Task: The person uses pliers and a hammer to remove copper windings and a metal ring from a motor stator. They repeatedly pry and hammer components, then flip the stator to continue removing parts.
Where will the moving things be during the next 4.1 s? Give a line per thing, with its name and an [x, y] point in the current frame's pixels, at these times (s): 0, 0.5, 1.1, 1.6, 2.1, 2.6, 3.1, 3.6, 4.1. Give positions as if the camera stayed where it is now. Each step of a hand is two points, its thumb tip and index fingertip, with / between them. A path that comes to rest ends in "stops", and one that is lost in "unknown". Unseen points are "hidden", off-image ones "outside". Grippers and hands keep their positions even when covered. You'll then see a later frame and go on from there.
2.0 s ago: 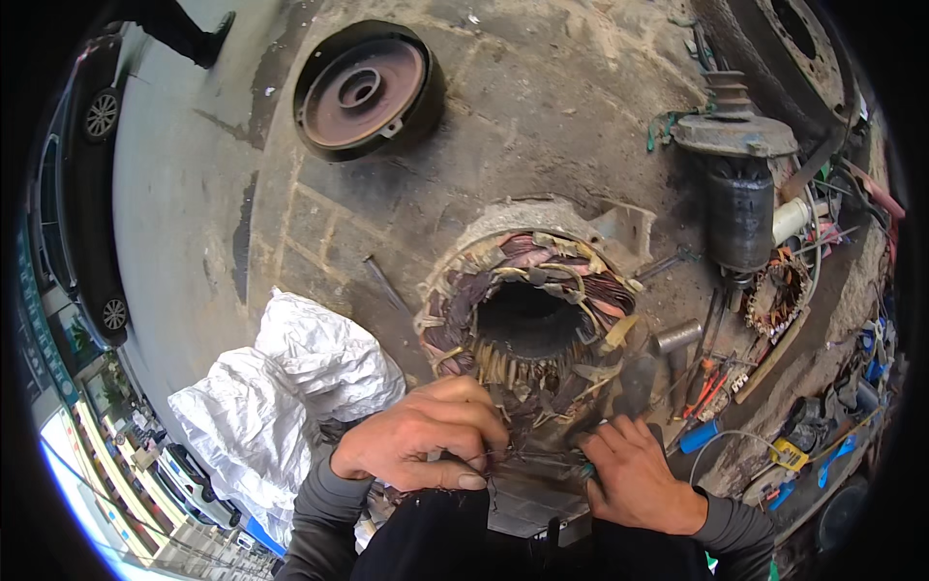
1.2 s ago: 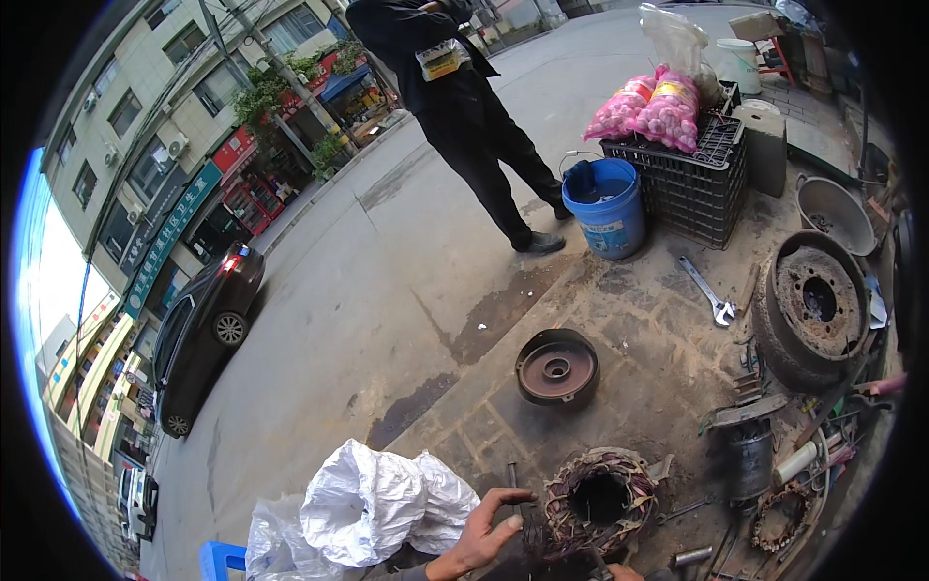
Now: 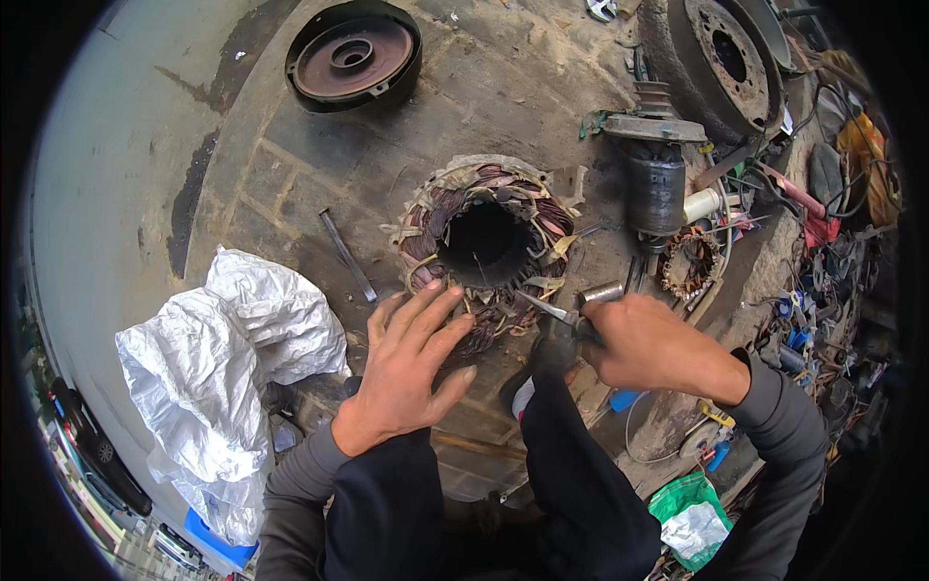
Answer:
teal-handled pliers: [563, 315] hidden hidden [552, 327] [530, 341] [530, 349] [531, 360] [531, 377] [534, 380]
left hand: [464, 368]/[466, 321] [477, 340]/[473, 329] [481, 343]/[478, 328] [477, 339]/[473, 328] [462, 340]/[458, 326] [497, 294]/[474, 292] [496, 345]/[497, 340] [500, 369]/[499, 361] [500, 384]/[501, 372]
right hand: [588, 354]/[602, 336] [557, 321]/[571, 306] [555, 334]/[580, 322] [551, 361]/[568, 350] [540, 376]/[554, 352] [550, 383]/[560, 348] [553, 392]/[560, 362] [556, 411]/[565, 380] [560, 409]/[559, 369]

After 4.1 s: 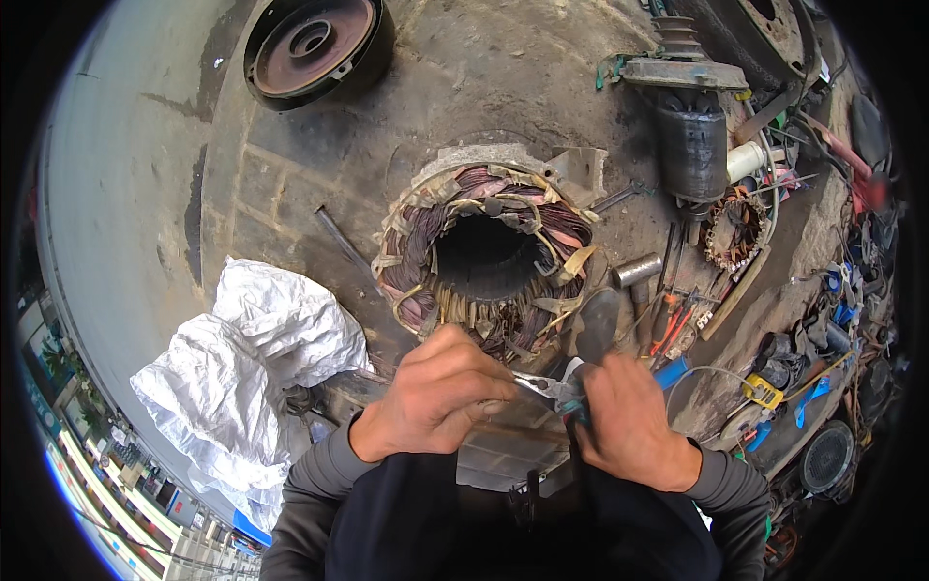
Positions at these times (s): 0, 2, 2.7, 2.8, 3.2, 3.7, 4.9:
motor stator with copper windings: [486, 254] [489, 247] [489, 255] [489, 254] [491, 252] [511, 256] [481, 189]
teal-handled pliers: [555, 389] [582, 361] [621, 287] [616, 284] [614, 273] [612, 256] [612, 256]
left hand: [509, 406]/[510, 391] [477, 360]/[488, 322] [470, 331]/[478, 321] [468, 330]/[477, 320] [475, 335]/[485, 320] [476, 219]/[475, 125] [405, 129]/[408, 78]
right hand: [585, 416]/[583, 376] [587, 399]/[586, 367] [618, 314]/[619, 305] [612, 306]/[616, 296] [596, 275]/[615, 251] [589, 317]/[587, 300] [594, 355]/[591, 348]

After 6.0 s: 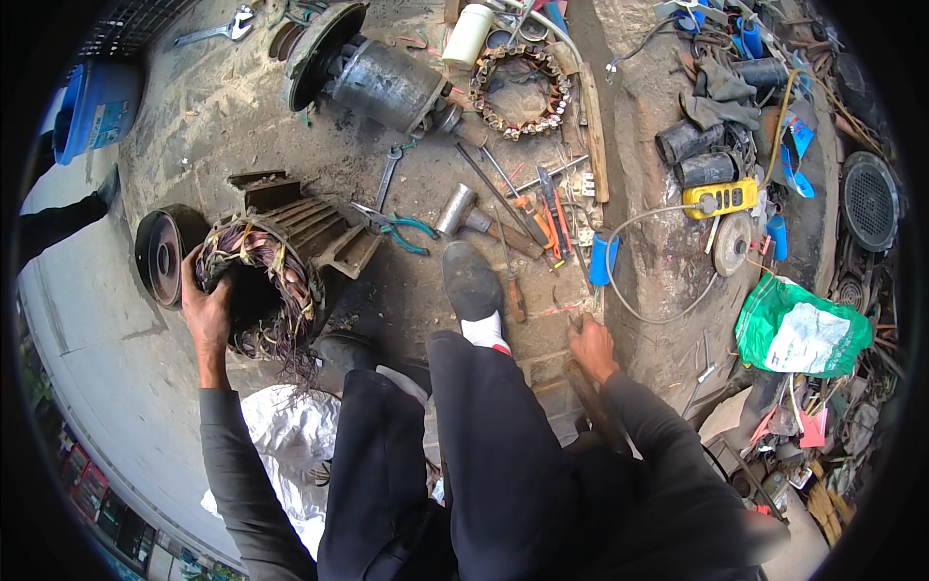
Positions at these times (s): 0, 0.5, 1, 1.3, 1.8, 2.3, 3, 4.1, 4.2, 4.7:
motor stator with copper windings: [273, 273] [275, 270] [275, 268] [269, 267] [271, 266] [273, 265] [271, 270] [172, 312] [172, 312] [332, 252]
thin metal punch rod: hidden hidden hidden hidden hidden hidden [582, 128] [220, 329] [176, 319] [212, 346]
left hand: [226, 273]/[206, 246] [226, 274]/[206, 246] [226, 277]/[206, 248] [224, 274]/[205, 247] [230, 276]/[207, 249] [230, 274]/[208, 246] [230, 274]/[210, 244] [245, 326]/[218, 288] [183, 321]/[200, 288] [198, 333]/[227, 297]
right hand: [573, 329]/[581, 324] [549, 240]/[554, 238] [552, 156]/[563, 148] [571, 198]/[574, 195] [561, 135]/[572, 129] [552, 122]/[562, 105] [576, 154]/[592, 150] [219, 359]/[176, 302] [202, 245]/[207, 175] [406, 230]/[398, 248]

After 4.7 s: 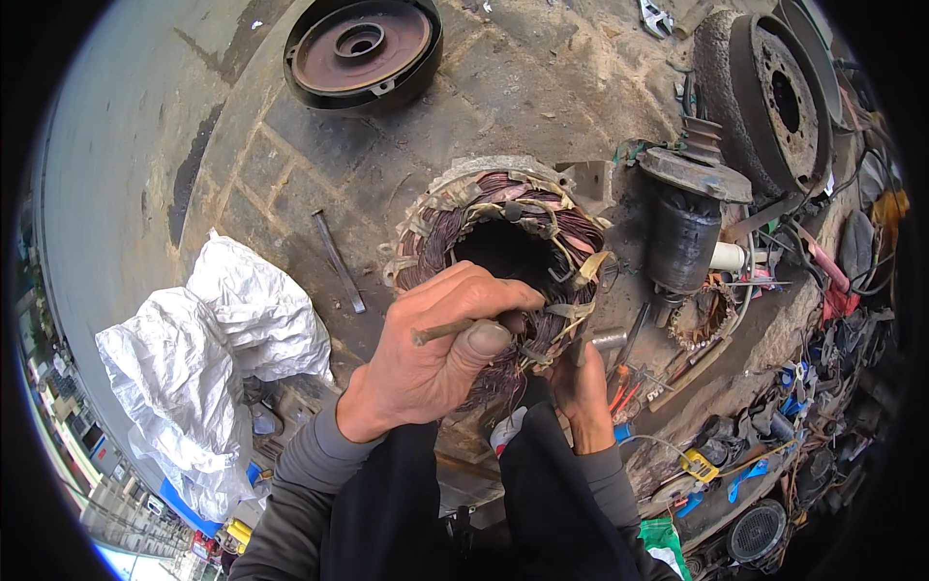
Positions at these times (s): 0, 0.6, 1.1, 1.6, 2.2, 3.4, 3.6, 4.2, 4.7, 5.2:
steel-headed hammer: [610, 340] [610, 340] [610, 340] [603, 343] [624, 362] outside [714, 562] [640, 365] [623, 358] [615, 342]
thin metal punch rod: [453, 328] [489, 342] [472, 357] [526, 333] [536, 347] [585, 361] [583, 367] [566, 391] [423, 320] [499, 326]
long dark metal file: [636, 331] [636, 331] [635, 340] [629, 363] stops
left hand: [511, 339]/[530, 298] [541, 345]/[537, 322] [551, 358]/[532, 337] [555, 347]/[542, 333] [560, 354]/[546, 339] [549, 358]/[556, 350] [539, 359]/[560, 353] [553, 378]/[582, 377] [474, 328]/[481, 315] [532, 332]/[526, 324]
right hand: [579, 327]/[552, 323] [574, 319]/[552, 316] [598, 370]/[615, 364] [593, 368]/[616, 358] [618, 377]/[618, 374] [643, 548]/[669, 523] [649, 536]/[695, 501] [611, 372]/[605, 380] [605, 369]/[598, 373] [594, 355]/[590, 359]

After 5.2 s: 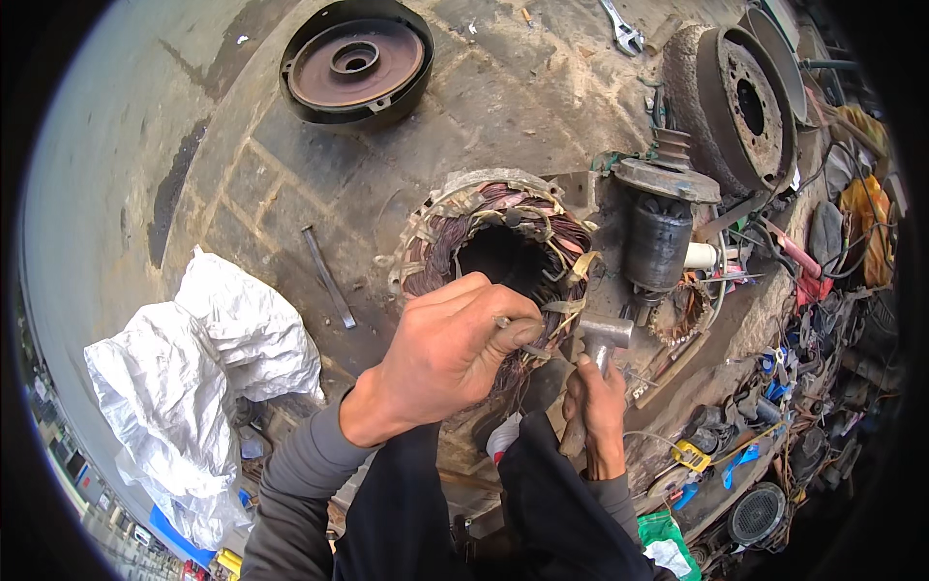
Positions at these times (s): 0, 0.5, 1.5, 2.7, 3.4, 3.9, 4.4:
steel-headed hammer: [602, 338] [603, 337] [601, 336] [682, 399] [601, 362] [590, 369] hidden
thin metal punch rod: [505, 322] [491, 310] [511, 303] [565, 327] [441, 302] [438, 301] [433, 307]
left hand: [536, 325]/[529, 319] [530, 316]/[524, 311] [541, 318]/[535, 316] [534, 338]/[546, 328] [488, 306]/[493, 309] stops
right hand: [582, 354]/[578, 359] [582, 355]/[578, 359] [581, 356]/[578, 363] [626, 443]/[685, 387] [588, 381]/[588, 388] [575, 379]/[574, 388] [586, 335]/[564, 338]

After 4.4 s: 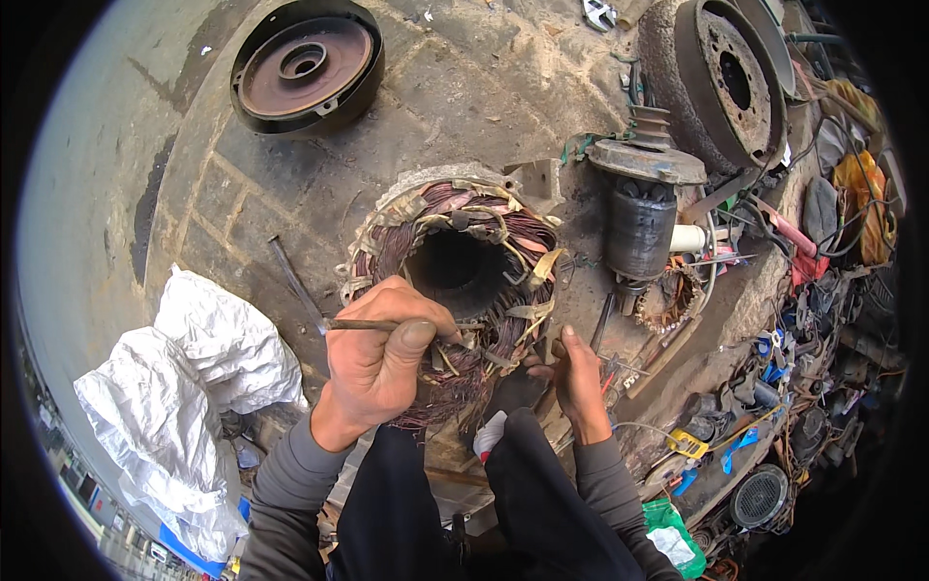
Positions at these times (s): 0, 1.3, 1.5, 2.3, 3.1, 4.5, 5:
motor stator with copper windings: [456, 276] [439, 266] [435, 260] [444, 265] [462, 314] [433, 248] [438, 233]
thin metal punch rod: [377, 325] [373, 296] [373, 294] [376, 297] [400, 364] [389, 215] [414, 137]
left hand: [435, 321]/[444, 324] [425, 294]/[422, 295] [421, 292]/[420, 293] [427, 298]/[427, 301] [451, 376]/[447, 370] [430, 273]/[425, 286] [428, 211]/[414, 230]
right hand: [567, 329]/[546, 332] [519, 298]/[492, 300] [516, 283]/[490, 283] [511, 280]/[492, 284] [505, 347]/[487, 355] [498, 339]/[465, 358] [476, 339]/[443, 365]

